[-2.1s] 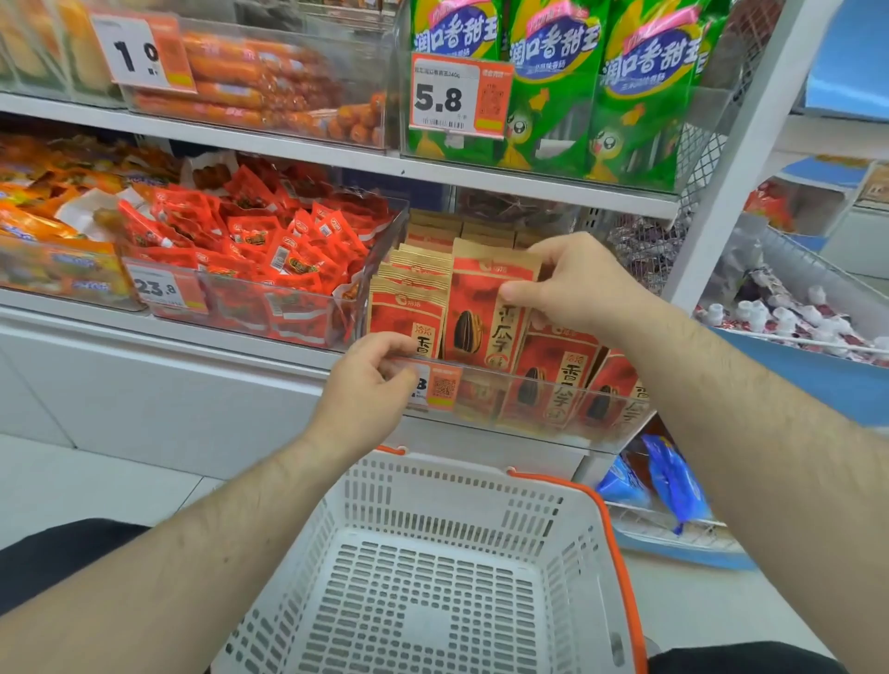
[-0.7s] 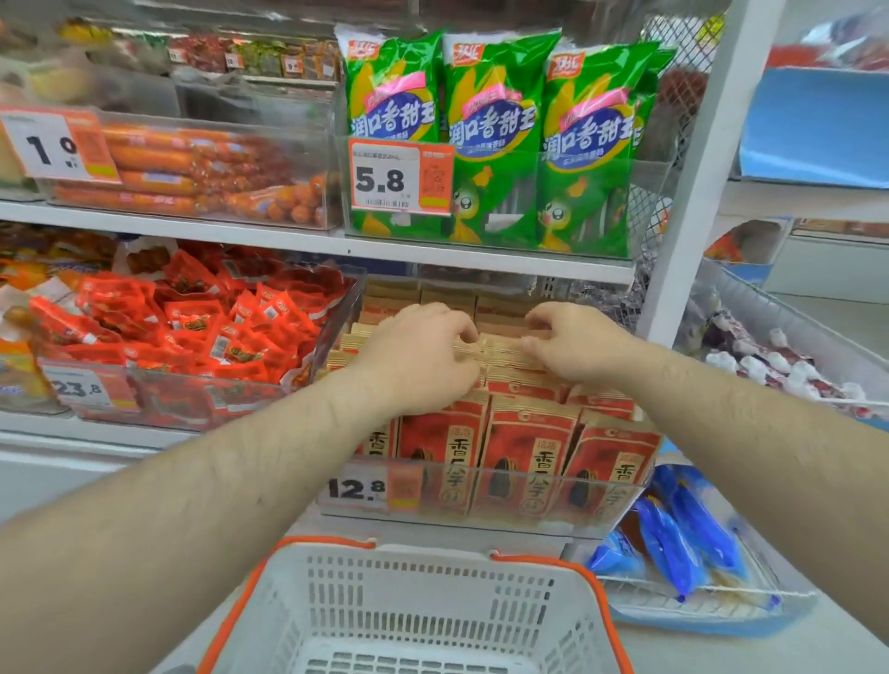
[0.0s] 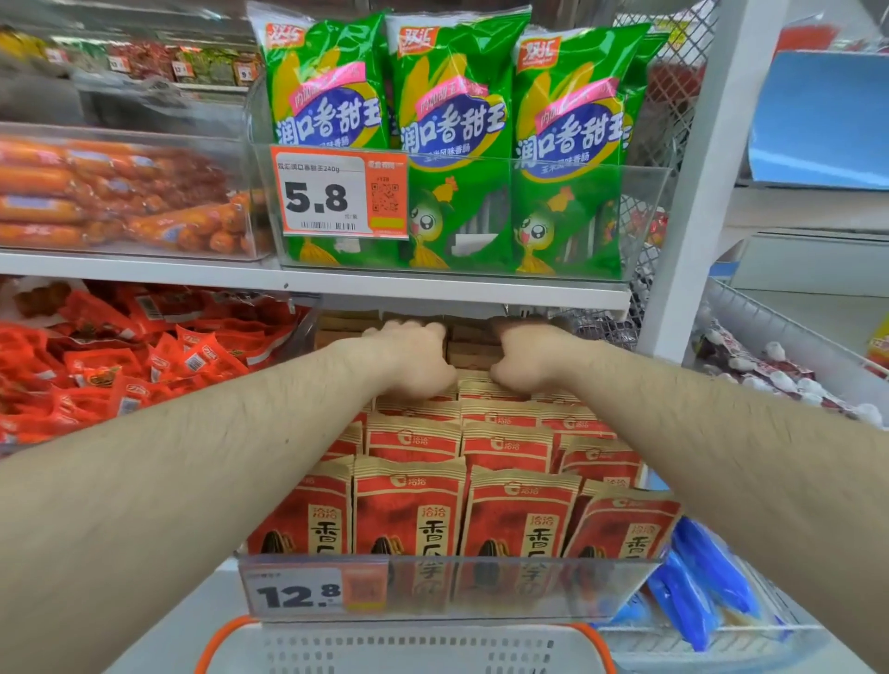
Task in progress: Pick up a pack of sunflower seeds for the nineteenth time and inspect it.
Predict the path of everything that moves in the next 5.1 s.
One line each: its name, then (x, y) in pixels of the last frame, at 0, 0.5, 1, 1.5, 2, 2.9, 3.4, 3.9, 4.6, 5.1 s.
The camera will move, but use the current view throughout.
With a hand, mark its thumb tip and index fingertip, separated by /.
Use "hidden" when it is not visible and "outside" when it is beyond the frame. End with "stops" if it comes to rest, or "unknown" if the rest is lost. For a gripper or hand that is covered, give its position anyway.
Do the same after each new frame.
red and gold sunflower seed pack: hidden hidden hidden hidden (528, 323) (389, 567) outside outside (374, 673) outside
left hand: (455, 366)/(438, 328) (512, 404)/(489, 364) (537, 454)/(487, 366) (520, 444)/(485, 361) (509, 420)/(477, 364) (391, 410)/(428, 457) (353, 533)/(410, 532) (342, 529)/(403, 536) (325, 526)/(382, 540) (310, 528)/(365, 551)
right hand: (494, 365)/(486, 341) (504, 375)/(494, 388) (476, 355)/(488, 371) (461, 346)/(487, 365) (578, 329)/(559, 311) (488, 436)/(449, 443) (436, 519)/(427, 587) (432, 549)/(436, 610) (406, 630)/outside outside

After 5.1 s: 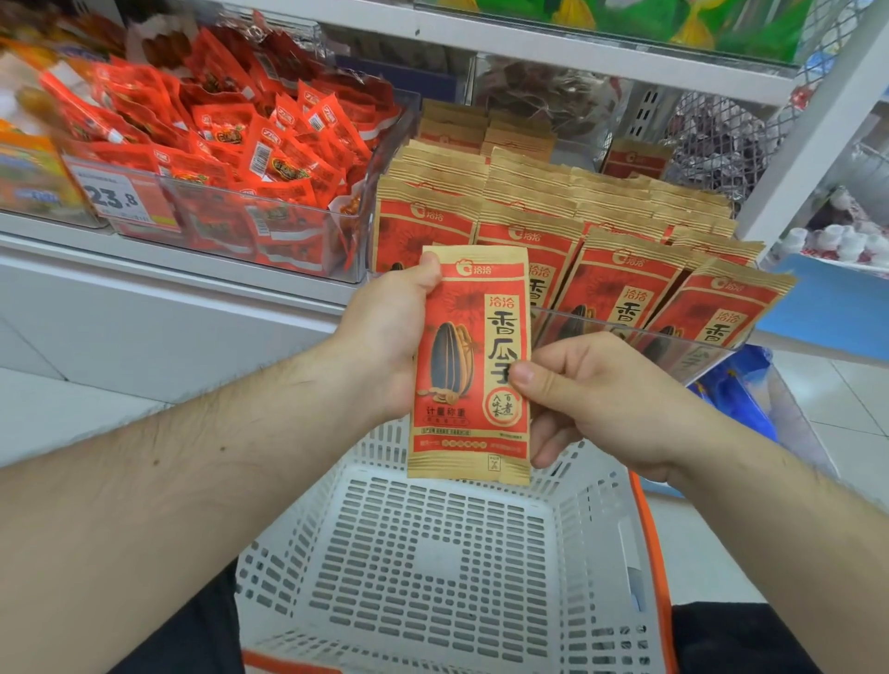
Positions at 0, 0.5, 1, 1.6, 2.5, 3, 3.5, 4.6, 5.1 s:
red and gold sunflower seed pack: (472, 364) (467, 360) (468, 391) (493, 434) (478, 407) (477, 404) (474, 382) (508, 384) (495, 402)
left hand: (436, 254)/(477, 285) (433, 253)/(469, 282) (475, 270)/(526, 325) (537, 305)/(578, 355) (472, 270)/(511, 335) (464, 272)/(506, 317) (439, 240)/(529, 299) (479, 263)/(530, 293) (471, 271)/(519, 315)
right hand: (505, 373)/(494, 417) (494, 428)/(480, 393) (496, 343)/(488, 405) (514, 341)/(509, 380) (481, 428)/(513, 451) (487, 475)/(487, 489) (488, 413)/(523, 418) (564, 295)/(535, 377) (540, 310)/(519, 389)

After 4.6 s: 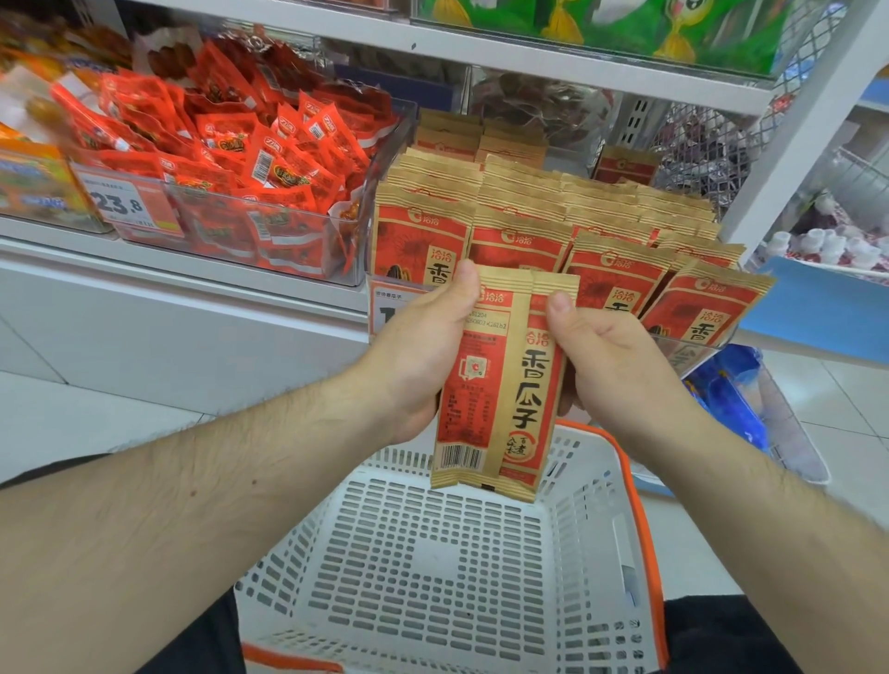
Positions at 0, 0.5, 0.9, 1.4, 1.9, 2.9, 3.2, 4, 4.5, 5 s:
red and gold sunflower seed pack: (501, 381) (489, 398) (485, 390) (478, 380) (479, 379) (493, 429) (492, 419) (486, 394) (484, 390) (471, 377)
left hand: (473, 265)/(522, 294) (465, 273)/(512, 315) (442, 274)/(493, 313) (429, 272)/(480, 310) (436, 272)/(476, 313) (533, 298)/(561, 402) (506, 282)/(568, 391) (477, 266)/(513, 330) (469, 265)/(514, 338) (424, 243)/(517, 299)
right hand: (552, 294)/(527, 374) (531, 309)/(512, 385) (508, 337)/(509, 399) (497, 398)/(486, 399) (505, 460)/(475, 386) (506, 352)/(504, 386) (505, 350)/(497, 397) (481, 465)/(513, 479) (497, 470)/(493, 474) (485, 417)/(492, 451)

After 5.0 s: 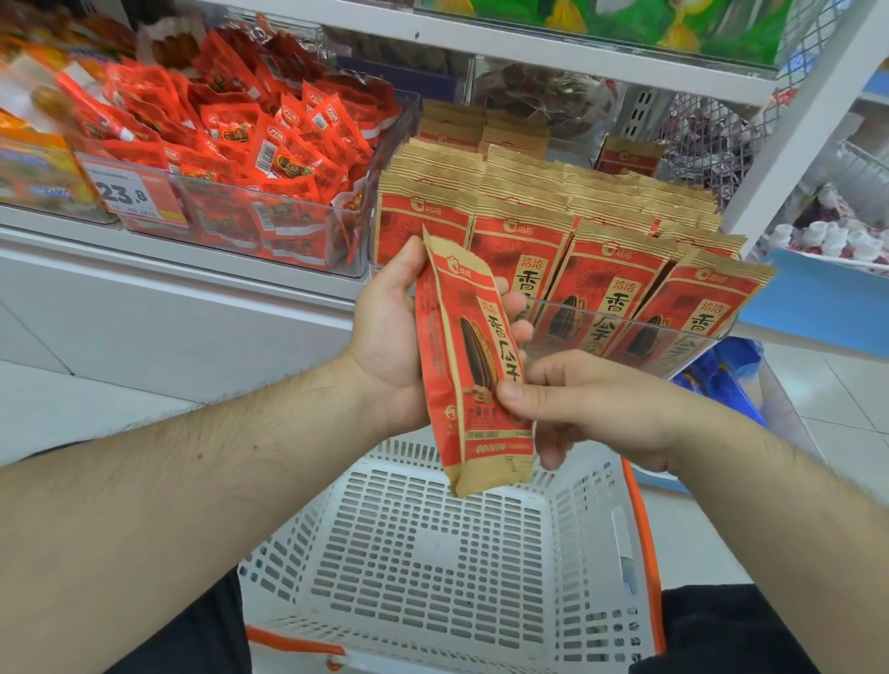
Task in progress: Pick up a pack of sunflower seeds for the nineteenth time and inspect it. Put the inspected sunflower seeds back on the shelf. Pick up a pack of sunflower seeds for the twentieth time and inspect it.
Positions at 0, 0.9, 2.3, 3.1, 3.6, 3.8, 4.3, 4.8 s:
red and gold sunflower seed pack: (472, 364) (512, 309) (654, 106) (593, 149) (576, 156) (583, 152) (574, 153) (571, 150)
left hand: (426, 232)/(518, 288) (476, 252)/(521, 294) (609, 185)/(579, 184) (612, 184)/(578, 188) (614, 184)/(576, 189) (614, 184)/(575, 190) (616, 186)/(576, 202) (619, 183)/(566, 205)
right hand: (485, 402)/(492, 437) (539, 291)/(528, 337) (676, 117)/(664, 141) (609, 144)/(605, 166) (613, 138)/(604, 146) (621, 133)/(616, 137) (603, 151)/(588, 153) (601, 141)/(594, 142)

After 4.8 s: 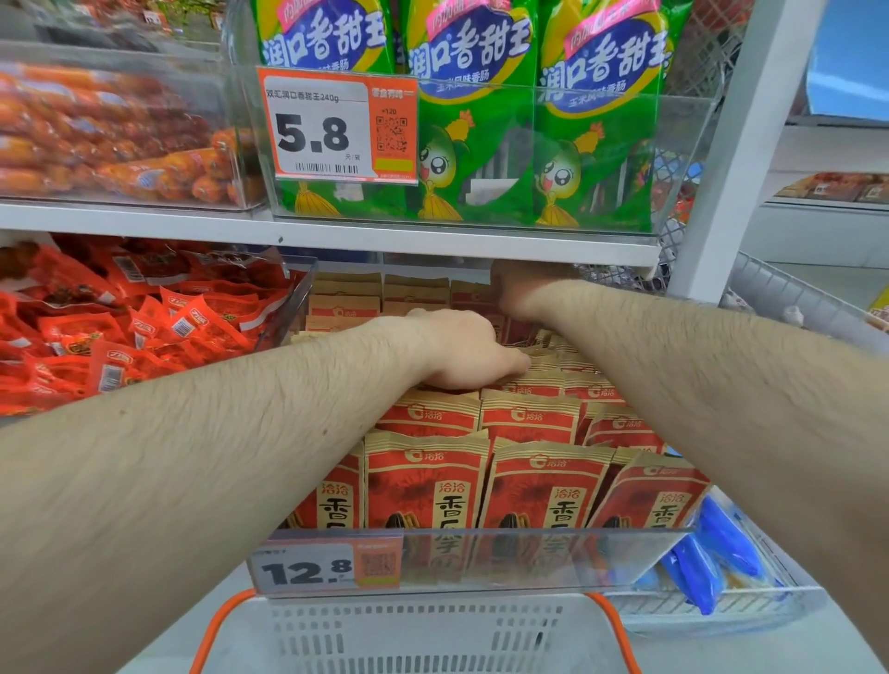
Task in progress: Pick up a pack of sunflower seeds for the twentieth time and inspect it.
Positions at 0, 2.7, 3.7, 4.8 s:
red and gold sunflower seed pack: hidden (409, 615) (393, 616) (383, 645)
left hand: (534, 350)/(485, 368) (355, 454)/(406, 465) (329, 470)/(391, 485) (348, 497)/(399, 509)
right hand: (508, 292)/(501, 291) (444, 551)/(446, 631) (419, 660)/(437, 652) (415, 619)/(417, 671)

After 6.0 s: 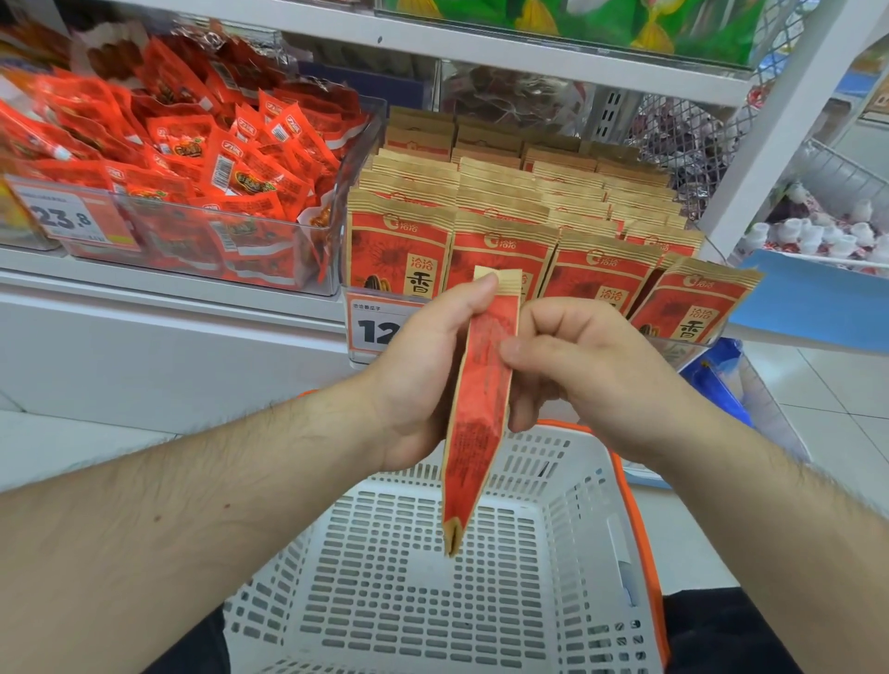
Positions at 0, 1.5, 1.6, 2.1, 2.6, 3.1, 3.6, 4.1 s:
red and gold sunflower seed pack: (479, 406) (466, 391) (473, 391) (487, 362) (492, 387) (484, 374) (478, 365) (471, 364)
left hand: (502, 280)/(545, 361) (426, 252)/(508, 301) (428, 250)/(512, 296) (434, 266)/(482, 288) (455, 284)/(501, 297) (436, 280)/(480, 296) (423, 272)/(466, 290) (424, 287)/(481, 316)
right hand: (496, 345)/(508, 376) (483, 414)/(499, 425) (485, 403)/(481, 421) (488, 364)/(487, 370) (539, 282)/(515, 356) (508, 351)/(518, 415) (511, 434)/(486, 426) (503, 466)/(484, 415)

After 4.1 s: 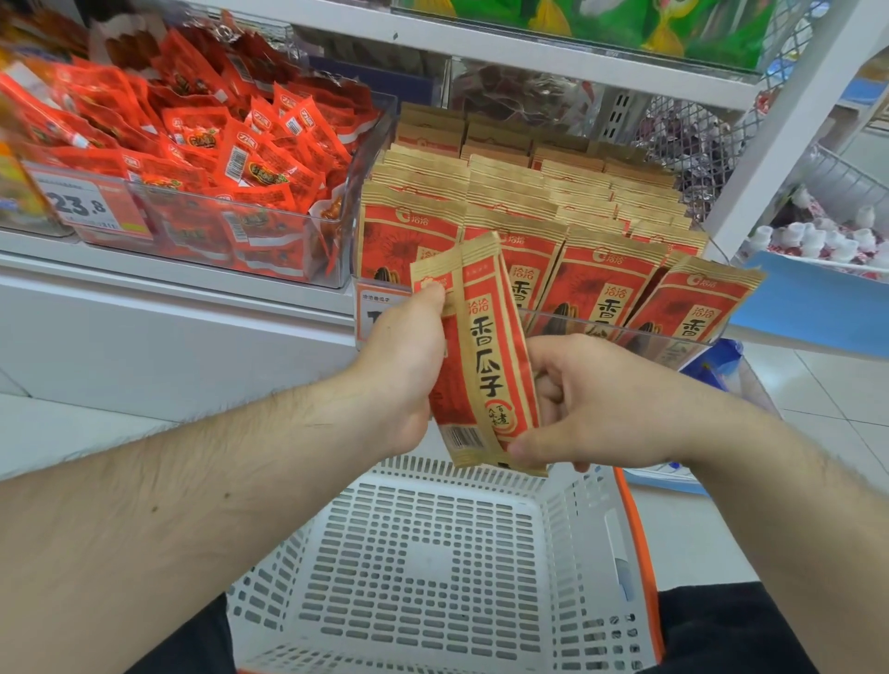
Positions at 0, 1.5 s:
red and gold sunflower seed pack: (478, 356) (489, 390)
left hand: (434, 279)/(489, 310) (491, 269)/(558, 343)
right hand: (508, 455)/(489, 405) (493, 404)/(531, 433)

